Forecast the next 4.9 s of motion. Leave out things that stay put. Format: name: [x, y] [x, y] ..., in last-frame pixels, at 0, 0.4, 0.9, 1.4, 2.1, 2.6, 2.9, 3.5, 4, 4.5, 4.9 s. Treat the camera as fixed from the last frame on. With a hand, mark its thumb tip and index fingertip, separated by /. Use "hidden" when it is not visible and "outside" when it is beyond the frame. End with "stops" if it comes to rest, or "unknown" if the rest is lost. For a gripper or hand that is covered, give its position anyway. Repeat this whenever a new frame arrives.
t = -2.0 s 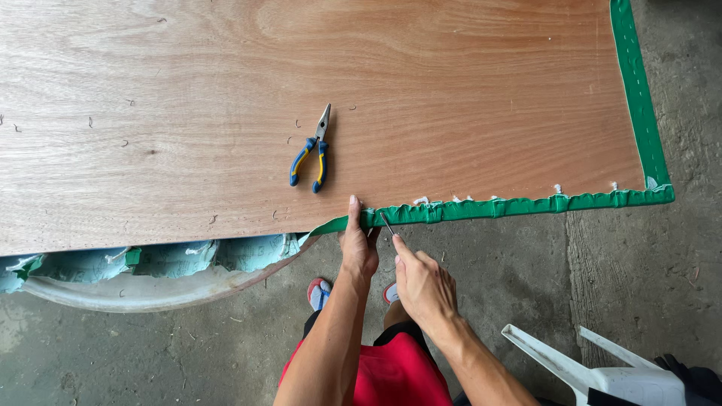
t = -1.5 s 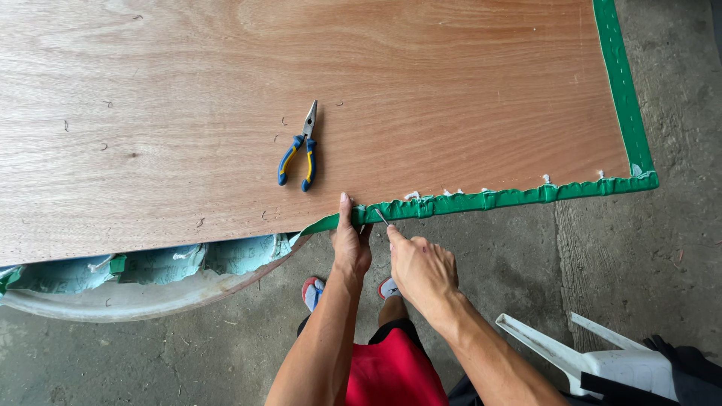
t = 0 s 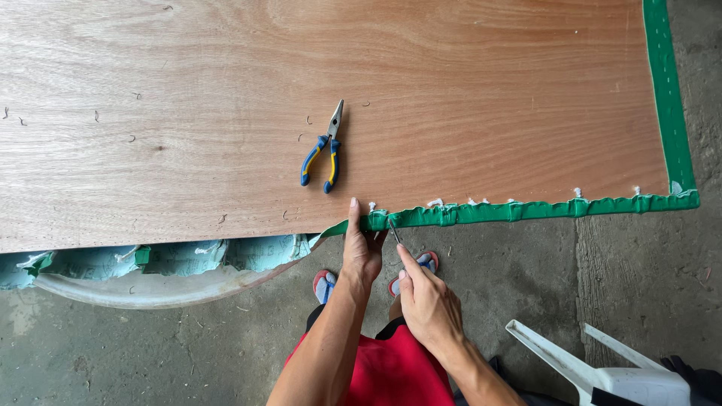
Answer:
blue and yellow needle-nose pliers: [326, 145] [326, 145] [326, 145] [326, 145] [326, 145] [326, 145] [326, 145] [326, 145] [321, 154] [366, 178] [456, 243]
dark-handled bent screwdriver: [403, 249] [393, 239] [384, 239] [395, 277] [424, 149] stops
left hand: [353, 203]/[367, 204] [358, 203]/[368, 207] [358, 203]/[372, 207] [364, 227]/[380, 233] [370, 241]/[389, 245] [397, 241]/[385, 233] [394, 243]/[391, 234] [401, 262]/[395, 260] [347, 297]/[341, 282] [372, 248]/[366, 239] [370, 246]/[375, 232]
right hand: [404, 276]/[402, 247] [395, 255]/[389, 236] [379, 258]/[382, 236] [392, 286]/[394, 265] [425, 160]/[425, 132] [408, 207]/[414, 200] [428, 225]/[428, 219] [431, 178]/[428, 173] [307, 192]/[290, 165] [365, 193]/[370, 168] [455, 251]/[434, 232]

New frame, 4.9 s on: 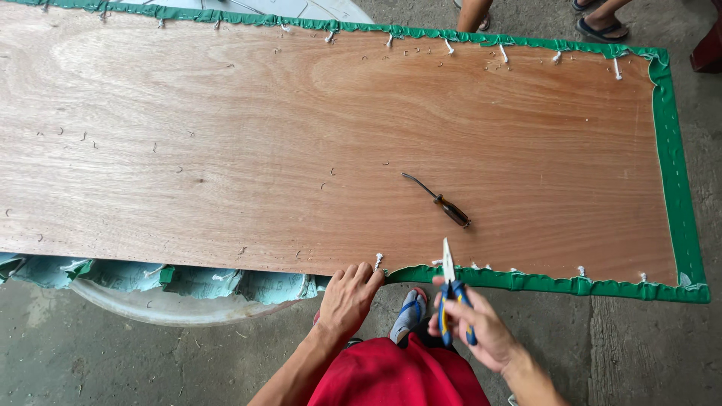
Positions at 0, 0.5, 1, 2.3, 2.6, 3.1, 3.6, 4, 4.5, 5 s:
blue and yellow needle-nose pliers: [453, 293] [429, 311] [406, 312] [396, 321] [426, 355] [398, 311] [475, 213] stops
dark-handled bent screwdriver: [439, 198] [439, 198] [439, 198] [439, 198] [439, 198] [439, 198] [439, 198] [427, 209] [384, 290] [381, 283]
left hand: [372, 286]/[378, 273] [373, 287]/[377, 272] [372, 290]/[375, 274] [376, 274]/[374, 270] [378, 295]/[376, 283] [371, 304]/[368, 298] [367, 295]/[361, 295] [379, 300]/[371, 298] [346, 259]/[354, 274] [349, 252]/[358, 267]
right hand: [451, 300]/[434, 280] [435, 333]/[411, 303] [400, 318]/[405, 297] [392, 335]/[396, 312] [424, 367]/[423, 342] [395, 324]/[383, 307] [462, 218]/[483, 198] [427, 220]/[431, 211] [388, 300]/[386, 282] [380, 293]/[381, 282]

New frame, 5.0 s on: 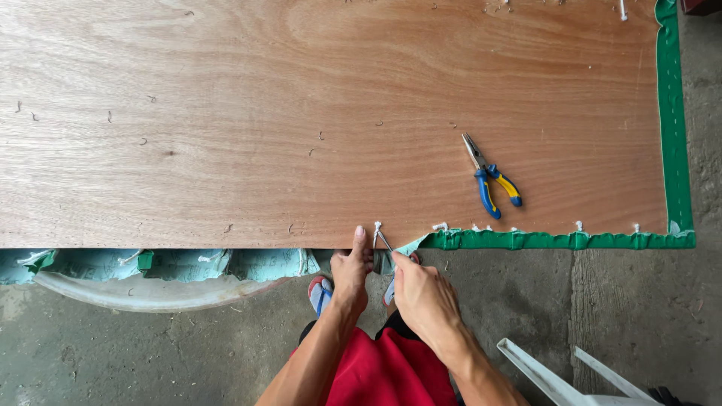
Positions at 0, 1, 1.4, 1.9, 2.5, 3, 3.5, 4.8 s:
dark-handled bent screwdriver: [399, 258] [398, 262] [398, 259] [391, 259] [397, 256] [397, 268] [394, 262] [390, 271]
right hand: [399, 268]/[396, 256] [395, 278]/[397, 256] [397, 271]/[397, 251] [389, 273]/[389, 251] [396, 273]/[395, 251] [397, 287]/[395, 265] [391, 276]/[395, 255] [386, 289]/[388, 261]

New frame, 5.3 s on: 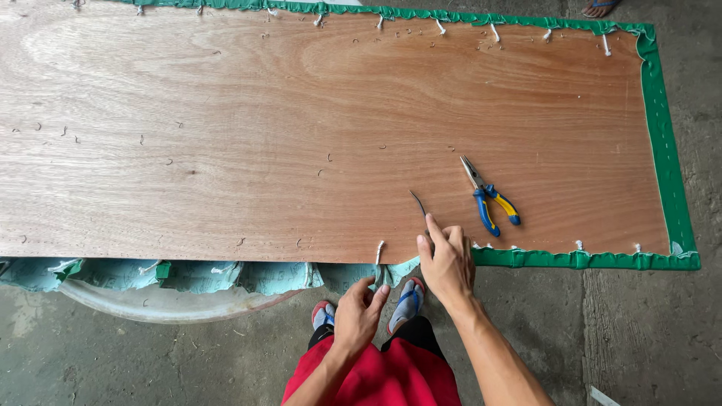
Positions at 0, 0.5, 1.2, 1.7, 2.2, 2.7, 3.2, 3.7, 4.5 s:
blue and yellow needle-nose pliers: [487, 196] [479, 199] [391, 303] [391, 301] [376, 301] [382, 297] [389, 301] [370, 294] [482, 273]
left hand: [385, 286]/[373, 277] [376, 278]/[369, 287] [360, 280]/[357, 285] [362, 281]/[360, 286] [351, 272]/[359, 284] [350, 274]/[358, 286] [350, 272]/[358, 284] [349, 277]/[355, 283] [454, 276]/[452, 248]
right hand: [419, 239]/[432, 217] [464, 212]/[500, 183] [392, 326]/[367, 299] [393, 321]/[369, 297] [363, 321]/[352, 304] [369, 309]/[361, 295] [386, 317]/[369, 291] [363, 301]/[367, 278] [482, 293]/[487, 259]

